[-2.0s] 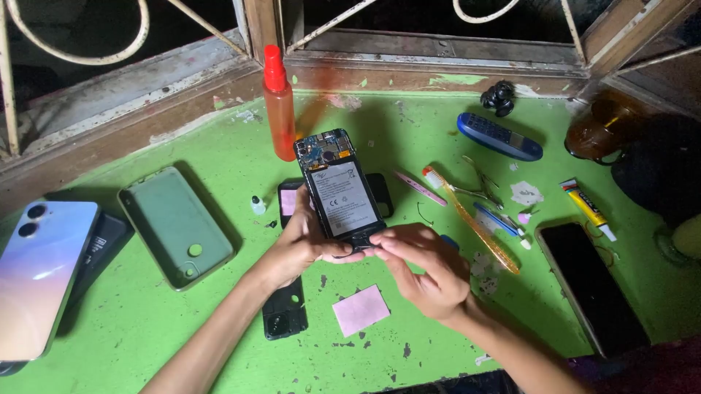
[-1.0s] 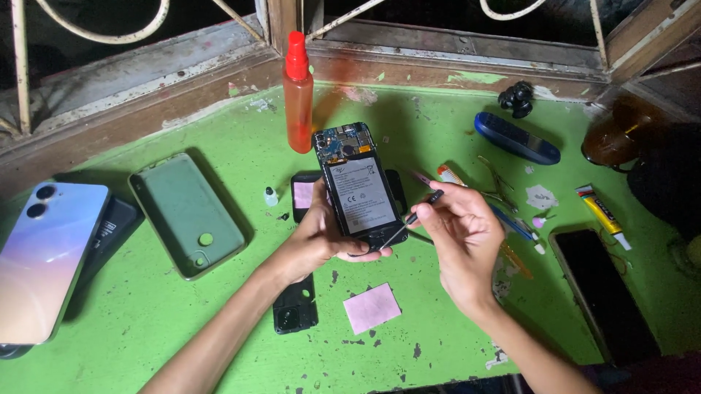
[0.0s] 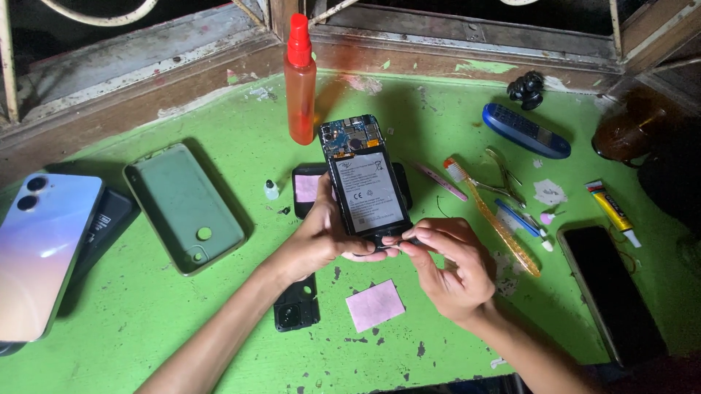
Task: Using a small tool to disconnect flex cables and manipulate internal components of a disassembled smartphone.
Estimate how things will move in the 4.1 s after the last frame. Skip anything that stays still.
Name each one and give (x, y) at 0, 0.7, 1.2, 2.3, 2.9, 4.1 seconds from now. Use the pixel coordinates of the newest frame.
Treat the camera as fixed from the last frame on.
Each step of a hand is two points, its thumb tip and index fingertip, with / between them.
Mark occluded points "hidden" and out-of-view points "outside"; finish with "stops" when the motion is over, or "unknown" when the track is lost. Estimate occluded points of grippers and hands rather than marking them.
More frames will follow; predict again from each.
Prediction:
small black precision screwdriver: (403, 242) (401, 241) (397, 244) (398, 250) (403, 244) (389, 212)
left hand: (370, 251)/(355, 174) (370, 250)/(353, 171) (370, 249)/(352, 172) (372, 253)/(354, 177) (373, 256)/(353, 182) (378, 263)/(361, 187)
right hand: (407, 245)/(420, 237) (405, 244)/(415, 237) (397, 250)/(403, 237) (400, 256)/(401, 256) (398, 239)/(404, 242) (389, 195)/(372, 160)

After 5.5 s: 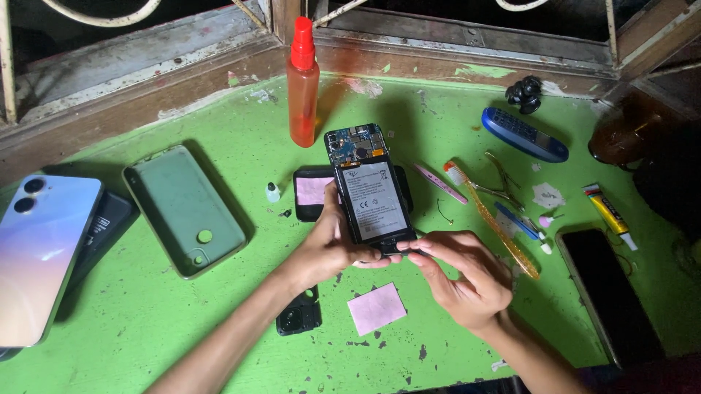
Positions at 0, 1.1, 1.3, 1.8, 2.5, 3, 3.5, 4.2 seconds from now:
left hand: (372, 260)/(337, 176) (377, 259)/(357, 186) (372, 256)/(351, 185) (380, 263)/(356, 185) (378, 263)/(355, 182) (371, 265)/(354, 182) (375, 261)/(355, 180) (369, 258)/(348, 179)
right hand: (411, 260)/(422, 245) (413, 257)/(407, 254) (410, 263)/(409, 260) (407, 259)/(414, 257) (414, 260)/(415, 263) (409, 262)/(416, 268) (411, 265)/(421, 273) (414, 267)/(415, 279)

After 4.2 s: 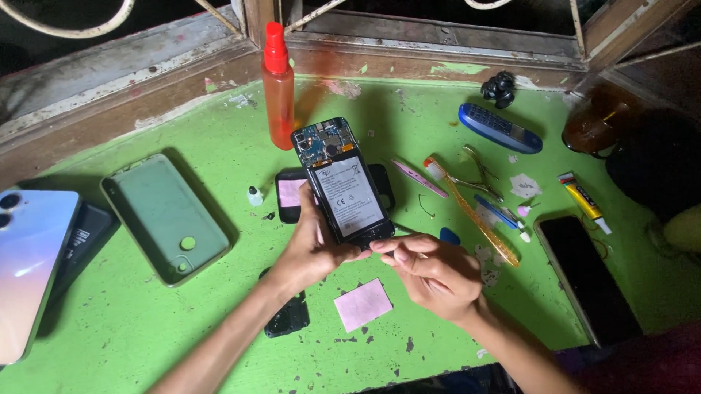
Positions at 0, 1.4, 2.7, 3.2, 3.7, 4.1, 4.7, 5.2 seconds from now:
small black precision screwdriver: (390, 254) (388, 253) (392, 254) (394, 252) (396, 252) (397, 253) (414, 257) (436, 245)
left hand: (353, 256)/(328, 179) (356, 251)/(321, 168) (360, 257)/(335, 185) (362, 258)/(333, 182) (350, 249)/(336, 182) (346, 256)/(337, 187) (357, 244)/(336, 184) (367, 248)/(337, 184)
right hand: (394, 261)/(396, 273) (392, 255)/(397, 252) (390, 264)/(402, 256) (403, 253)/(400, 255) (401, 255)/(402, 259) (399, 258)/(404, 262) (412, 263)/(426, 260) (453, 247)/(476, 246)

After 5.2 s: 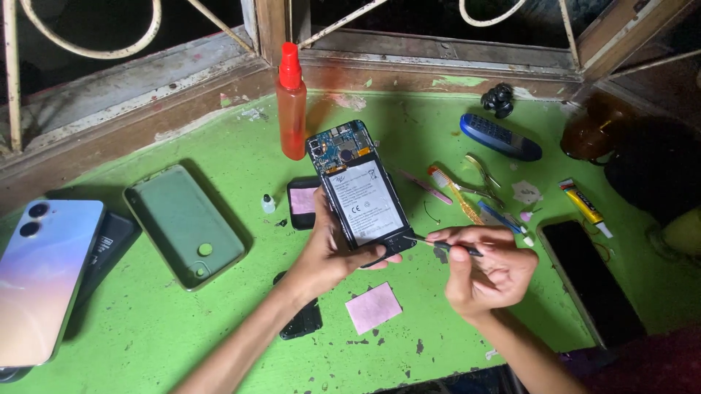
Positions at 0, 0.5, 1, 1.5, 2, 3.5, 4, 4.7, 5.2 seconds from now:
disassembled smartphone with exposed battery: (360, 194) (341, 182) (353, 195) (376, 219) (373, 245) (384, 247) (385, 248) (373, 242) (339, 215)
small black precision screwdriver: (444, 245) (436, 197) (423, 207) (427, 192) (427, 192) hidden hidden hidden (413, 210)
left hand: (377, 251)/(347, 190) (368, 232)/(333, 168) (354, 211)/(345, 183) (377, 241)/(372, 207) (371, 215)/(372, 208) (389, 244)/(393, 208) (388, 247)/(393, 209) (370, 230)/(375, 194) (338, 193)/(337, 163)
right hand: (460, 248)/(482, 247) (429, 200)/(427, 191) (414, 212)/(407, 202) (415, 219)/(410, 230) (387, 237)/(394, 248) (403, 239)/(411, 257) (406, 241)/(406, 253) (442, 216)/(422, 222) (429, 224)/(422, 216)

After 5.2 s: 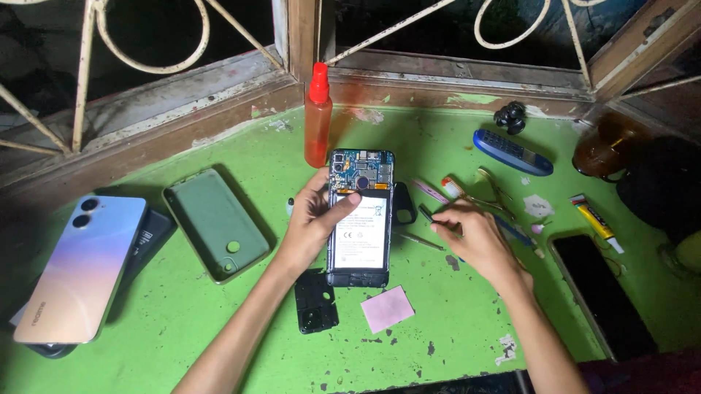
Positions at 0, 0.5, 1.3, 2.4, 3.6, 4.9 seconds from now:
small black precision screwdriver: (428, 218) (446, 211) (404, 265) (405, 270) (414, 259) (408, 266)
left hand: (360, 197)/(360, 170) (359, 194)/(358, 175) (350, 189)/(345, 173) (352, 193)/(337, 175) (345, 189)/(314, 171) (352, 192)/(342, 174)
right hand: (442, 232)/(436, 225) (443, 229)/(440, 211) (399, 277)/(399, 267) (396, 284)/(411, 268) (410, 267)/(410, 253) (402, 279)/(412, 264)

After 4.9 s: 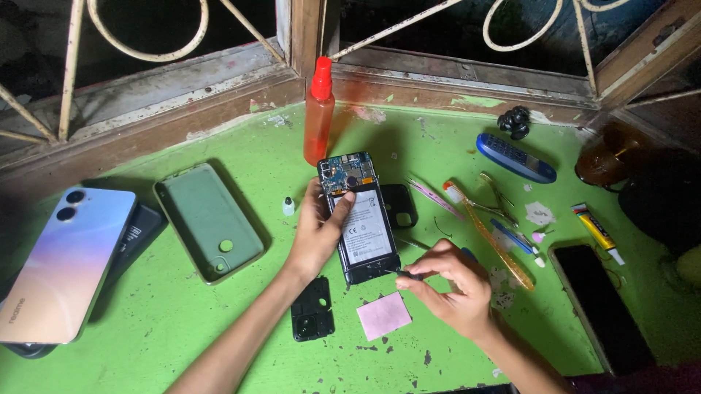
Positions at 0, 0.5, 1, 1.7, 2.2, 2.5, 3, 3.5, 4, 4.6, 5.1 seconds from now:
small black precision screwdriver: (410, 275) (411, 273) (410, 279) (412, 264) (415, 210) (411, 211) (409, 210) (406, 211) (406, 259) (399, 271) (398, 275)
left hand: (353, 195)/(342, 175) (348, 193)/(323, 173) (352, 194)/(344, 176) (353, 195)/(340, 175) (337, 191)/(326, 178) (345, 188)/(335, 173) stops
right hand: (402, 287)/(413, 272) (412, 279)/(407, 268) (397, 288)/(398, 280) (407, 271)/(415, 260) (415, 215)/(416, 208) (412, 216)/(411, 210) (413, 210)/(412, 208) (408, 209)/(410, 206) (405, 255)/(408, 254) (391, 271)/(392, 267) (392, 276)/(394, 271)

